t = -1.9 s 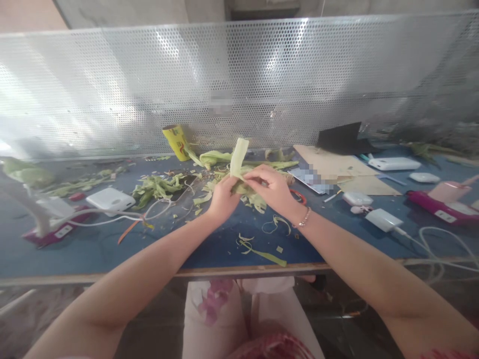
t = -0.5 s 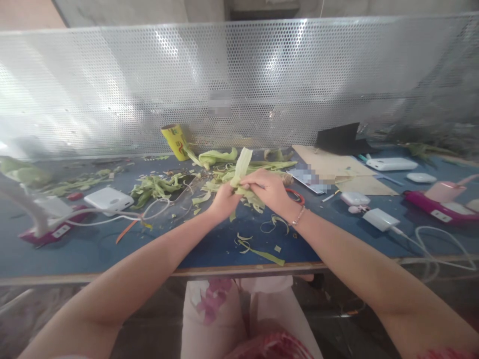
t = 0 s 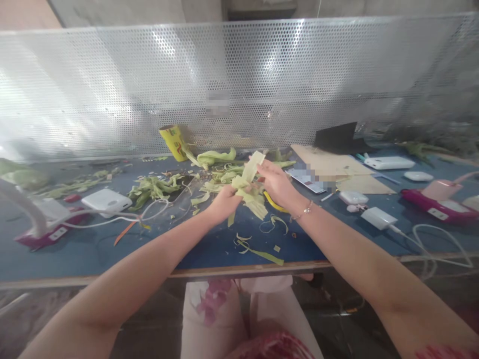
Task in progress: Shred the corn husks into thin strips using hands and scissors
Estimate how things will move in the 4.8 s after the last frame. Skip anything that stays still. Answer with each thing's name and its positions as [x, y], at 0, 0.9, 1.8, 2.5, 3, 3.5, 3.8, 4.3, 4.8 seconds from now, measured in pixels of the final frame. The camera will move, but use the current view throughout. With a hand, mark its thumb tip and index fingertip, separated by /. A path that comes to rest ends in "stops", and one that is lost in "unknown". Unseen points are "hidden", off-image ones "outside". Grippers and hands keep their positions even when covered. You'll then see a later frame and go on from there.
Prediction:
left hand: [252, 192]/[257, 193] [252, 189]/[252, 193] [244, 193]/[249, 188] [240, 195]/[248, 185] [241, 193]/[248, 185] [245, 190]/[247, 183] stops
right hand: [256, 165]/[246, 159] [249, 186]/[242, 181] [254, 182]/[250, 185] [257, 183]/[248, 186] [254, 181]/[248, 185] [246, 191]/[242, 181] [247, 187]/[243, 177] stops

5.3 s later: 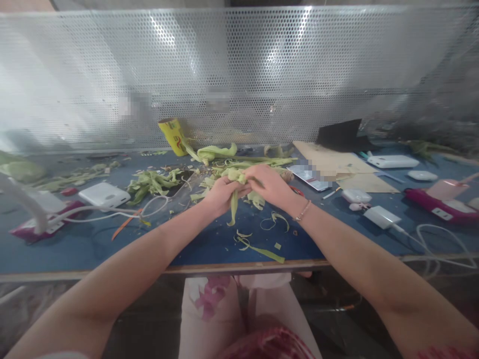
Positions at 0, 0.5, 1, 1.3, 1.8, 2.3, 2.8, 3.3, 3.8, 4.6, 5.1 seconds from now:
left hand: [247, 184]/[247, 179] [243, 184]/[246, 180] [241, 171]/[243, 175] [244, 172]/[245, 179] [247, 177]/[246, 176] [247, 177]/[244, 177] [248, 179]/[244, 177] [247, 176]/[247, 176] [246, 174]/[245, 179] [239, 167]/[236, 171] [243, 173]/[241, 177]
right hand: [251, 181]/[243, 182] [246, 183]/[245, 183] [243, 181]/[242, 187] [242, 186]/[243, 192] [259, 166]/[253, 169] [254, 169]/[257, 176] [258, 167]/[258, 173] [243, 191]/[237, 179] [246, 188]/[242, 192] [245, 187]/[243, 190] [242, 193]/[240, 197]

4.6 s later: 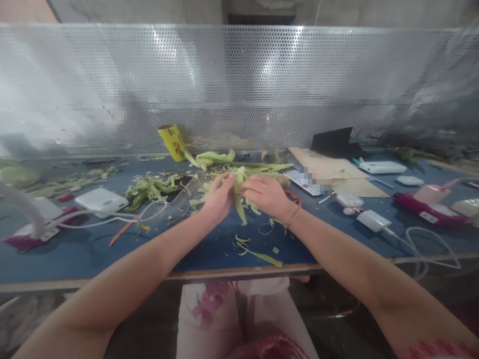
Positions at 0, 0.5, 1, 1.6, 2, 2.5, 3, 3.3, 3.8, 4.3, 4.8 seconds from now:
left hand: [238, 173]/[235, 177] [242, 179]/[240, 182] [245, 191]/[246, 176] [241, 183]/[239, 173] [247, 188]/[245, 174] [249, 199]/[251, 181] [236, 181]/[232, 190] [233, 181]/[231, 188] [232, 179]/[233, 186] [230, 176]/[228, 180] [223, 174]/[222, 178]
right hand: [244, 193]/[242, 195] [241, 199]/[239, 202] [245, 191]/[247, 181] [243, 192]/[247, 173] [254, 169]/[255, 180] [252, 171]/[253, 179] [257, 170]/[258, 176] [255, 174]/[254, 179] [252, 176]/[251, 179] [256, 172]/[255, 175] [258, 170]/[257, 169]

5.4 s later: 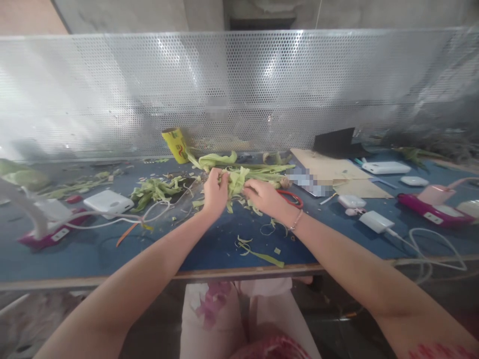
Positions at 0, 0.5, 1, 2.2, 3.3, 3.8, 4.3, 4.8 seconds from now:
pale green folded corn husk bundle: [237, 183] [237, 182] [237, 183] [252, 189] [250, 190] [252, 189] [257, 189] [257, 189]
left hand: [226, 174]/[224, 180] [226, 173]/[224, 179] [228, 170]/[226, 177] [241, 183]/[243, 185] [238, 181]/[236, 183] [239, 183]/[239, 184] [240, 187]/[243, 189] [242, 187]/[240, 184]
right hand: [245, 190]/[244, 195] [249, 185]/[250, 190] [244, 189]/[245, 190] [266, 168]/[263, 176] [264, 171]/[259, 176] [269, 167]/[262, 172] [274, 165]/[265, 168] [277, 164]/[270, 169]

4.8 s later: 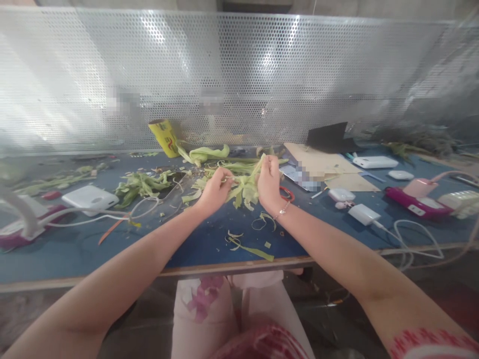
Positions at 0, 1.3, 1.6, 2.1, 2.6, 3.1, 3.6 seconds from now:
left hand: [232, 182]/[231, 178] [246, 189]/[239, 190] [247, 190]/[240, 194] [241, 193]/[240, 188] [247, 189]/[242, 195] [243, 184]/[239, 191] [229, 175]/[225, 181]
right hand: [268, 158]/[261, 163] [265, 159]/[260, 166] [265, 159]/[260, 165] [260, 160]/[255, 166] [262, 159]/[258, 166] [261, 159]/[258, 167] [250, 163]/[248, 171]

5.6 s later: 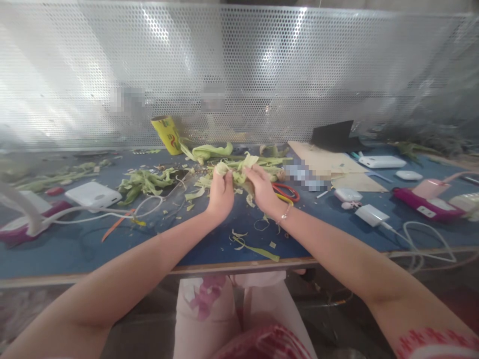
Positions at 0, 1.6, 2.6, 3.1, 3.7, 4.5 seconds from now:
left hand: [234, 170]/[232, 171] [232, 172]/[230, 179] [226, 169]/[229, 173] [228, 169]/[228, 173] [227, 168]/[229, 168] [216, 165]/[217, 176]
right hand: [243, 167]/[247, 178] [249, 166]/[248, 172] [252, 161]/[248, 167] [240, 170]/[244, 182] [242, 167]/[240, 175] [246, 167]/[244, 174]

